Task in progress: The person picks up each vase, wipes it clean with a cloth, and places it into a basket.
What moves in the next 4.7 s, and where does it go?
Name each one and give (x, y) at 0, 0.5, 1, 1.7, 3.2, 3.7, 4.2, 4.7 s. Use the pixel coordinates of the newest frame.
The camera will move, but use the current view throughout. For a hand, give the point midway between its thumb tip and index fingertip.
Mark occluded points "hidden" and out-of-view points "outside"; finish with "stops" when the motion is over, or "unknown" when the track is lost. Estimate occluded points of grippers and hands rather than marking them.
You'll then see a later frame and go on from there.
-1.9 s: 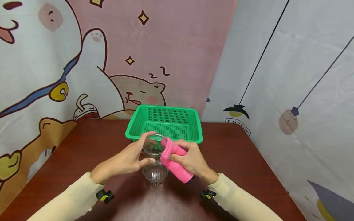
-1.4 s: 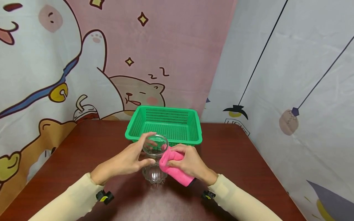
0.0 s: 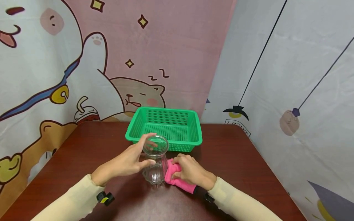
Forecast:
pink cloth: (178, 176) (178, 173) (176, 169) (176, 161) (176, 168) (178, 174) stops
right hand: (175, 172) (173, 167) (172, 160) (172, 151) (171, 161) (174, 170) (175, 173) (174, 173)

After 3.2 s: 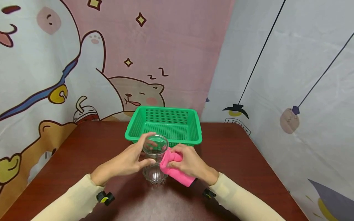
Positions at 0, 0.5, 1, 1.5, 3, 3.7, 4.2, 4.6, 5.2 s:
pink cloth: (176, 168) (178, 173) (178, 176) (178, 176) (177, 171) (175, 166) (176, 161) (177, 155) (179, 156)
right hand: (170, 161) (173, 169) (175, 172) (174, 172) (172, 165) (169, 155) (171, 151) (173, 146) (174, 146)

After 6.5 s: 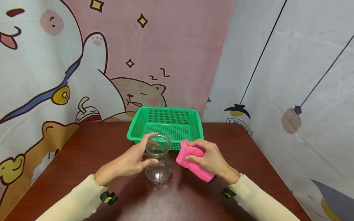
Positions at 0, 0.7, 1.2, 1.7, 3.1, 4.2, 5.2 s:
pink cloth: (195, 161) (213, 155) (220, 158) (226, 163) (231, 166) (239, 164) (239, 164)
right hand: (190, 151) (210, 144) (219, 145) (228, 153) (233, 152) (209, 134) (195, 127)

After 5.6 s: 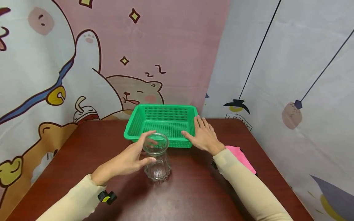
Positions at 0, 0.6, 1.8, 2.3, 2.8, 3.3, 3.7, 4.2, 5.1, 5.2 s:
clear glass vase: (157, 158) (157, 158) (157, 158) (158, 157) (157, 156) (154, 141) (154, 126) (160, 109) (165, 115) (165, 117)
left hand: (160, 145) (158, 143) (163, 157) (162, 156) (161, 155) (158, 142) (156, 126) (160, 113) (167, 117) (167, 118)

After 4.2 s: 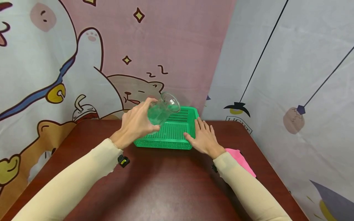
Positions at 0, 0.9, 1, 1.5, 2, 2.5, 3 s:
clear glass vase: (163, 110) (166, 116) (166, 118) (164, 126) (162, 128) stops
left hand: (162, 114) (168, 118) (168, 119) (167, 124) (166, 123) (166, 121) (162, 117)

